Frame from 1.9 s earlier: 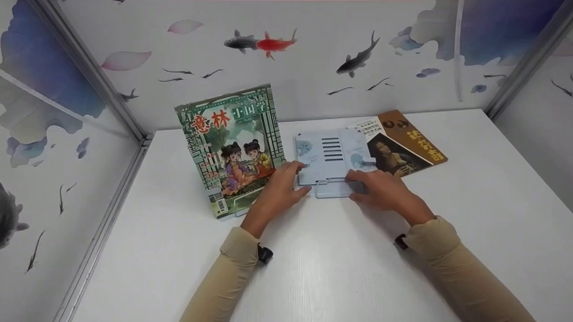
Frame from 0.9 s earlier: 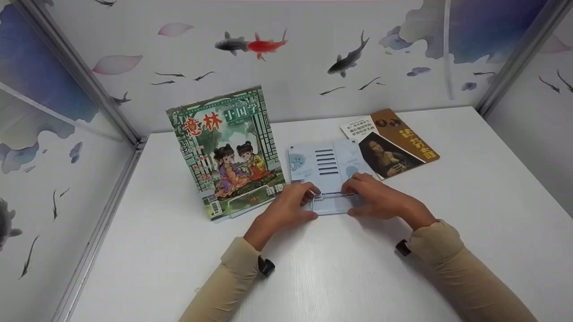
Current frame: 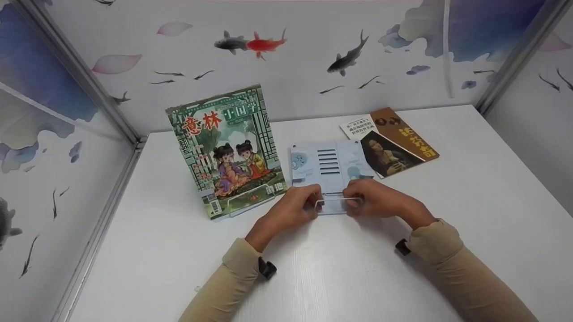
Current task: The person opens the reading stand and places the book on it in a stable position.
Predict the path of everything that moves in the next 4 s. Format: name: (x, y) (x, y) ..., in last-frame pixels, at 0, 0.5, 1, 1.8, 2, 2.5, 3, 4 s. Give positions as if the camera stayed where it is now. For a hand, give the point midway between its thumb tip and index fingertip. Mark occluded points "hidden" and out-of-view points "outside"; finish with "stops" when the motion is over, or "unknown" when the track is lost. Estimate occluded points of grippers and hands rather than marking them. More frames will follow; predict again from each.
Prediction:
light blue reading stand: (330, 174) (331, 174) (331, 174) (332, 173) (332, 171) (337, 164) stops
left hand: (322, 209) (317, 180) (313, 178) (313, 173) (313, 171) (307, 166) (306, 167) (303, 162)
right hand: (357, 210) (351, 184) (374, 166) (372, 168) (371, 166) (378, 158) (379, 156) (380, 161)

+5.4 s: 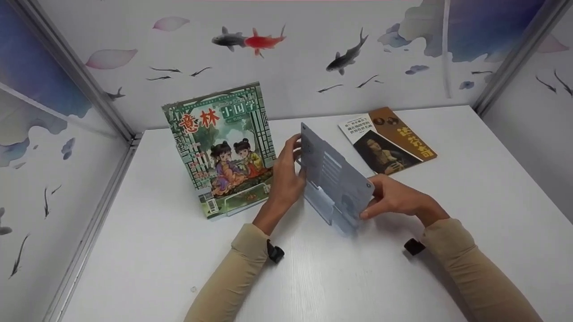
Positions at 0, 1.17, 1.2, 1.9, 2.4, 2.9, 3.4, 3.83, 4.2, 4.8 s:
light blue reading stand: (332, 177) (316, 180) (316, 180) (319, 180) (319, 181) (322, 181) (328, 179) (340, 177) (342, 178) (339, 174)
left hand: (308, 152) (298, 137) (298, 137) (296, 132) (302, 133) (316, 134) (334, 135) (350, 139) (350, 141) (334, 144)
right hand: (356, 206) (340, 200) (343, 198) (362, 198) (360, 198) (359, 198) (359, 200) (359, 199) (358, 199) (348, 205)

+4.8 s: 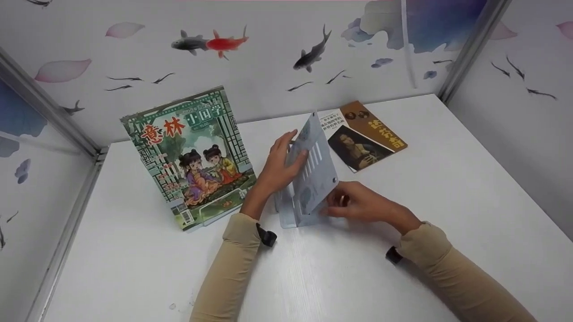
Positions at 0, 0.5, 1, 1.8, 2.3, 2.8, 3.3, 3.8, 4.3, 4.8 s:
light blue reading stand: (313, 173) (314, 172) (317, 172) (314, 168) (310, 166) (304, 162) (302, 158) stops
brown book with portrait cover: (360, 136) (360, 136) (360, 136) (360, 136) (360, 136) (360, 136) (360, 136) (360, 136) (360, 136) (373, 148)
left hand: (306, 142) (304, 147) (298, 150) (281, 159) (277, 162) (271, 164) (268, 164) (267, 165) (264, 159) (289, 163)
right hand: (324, 203) (317, 199) (333, 189) (350, 182) (350, 177) (348, 172) (345, 162) (346, 161) (350, 161) (383, 161)

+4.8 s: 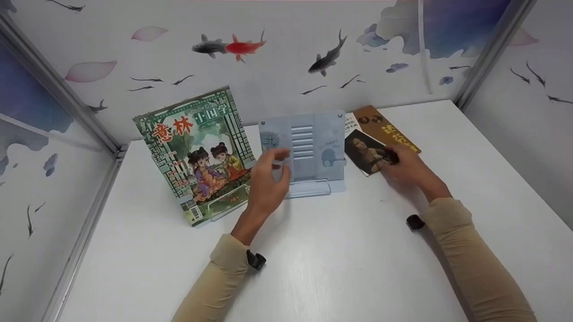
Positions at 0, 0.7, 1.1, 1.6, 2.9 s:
brown book with portrait cover: (373, 140) (383, 166) (386, 169) (387, 168) (395, 164)
left hand: (293, 159) (358, 192) (365, 186) (370, 182) (366, 182)
right hand: (384, 157) (394, 188) (406, 174) (415, 173) (417, 174)

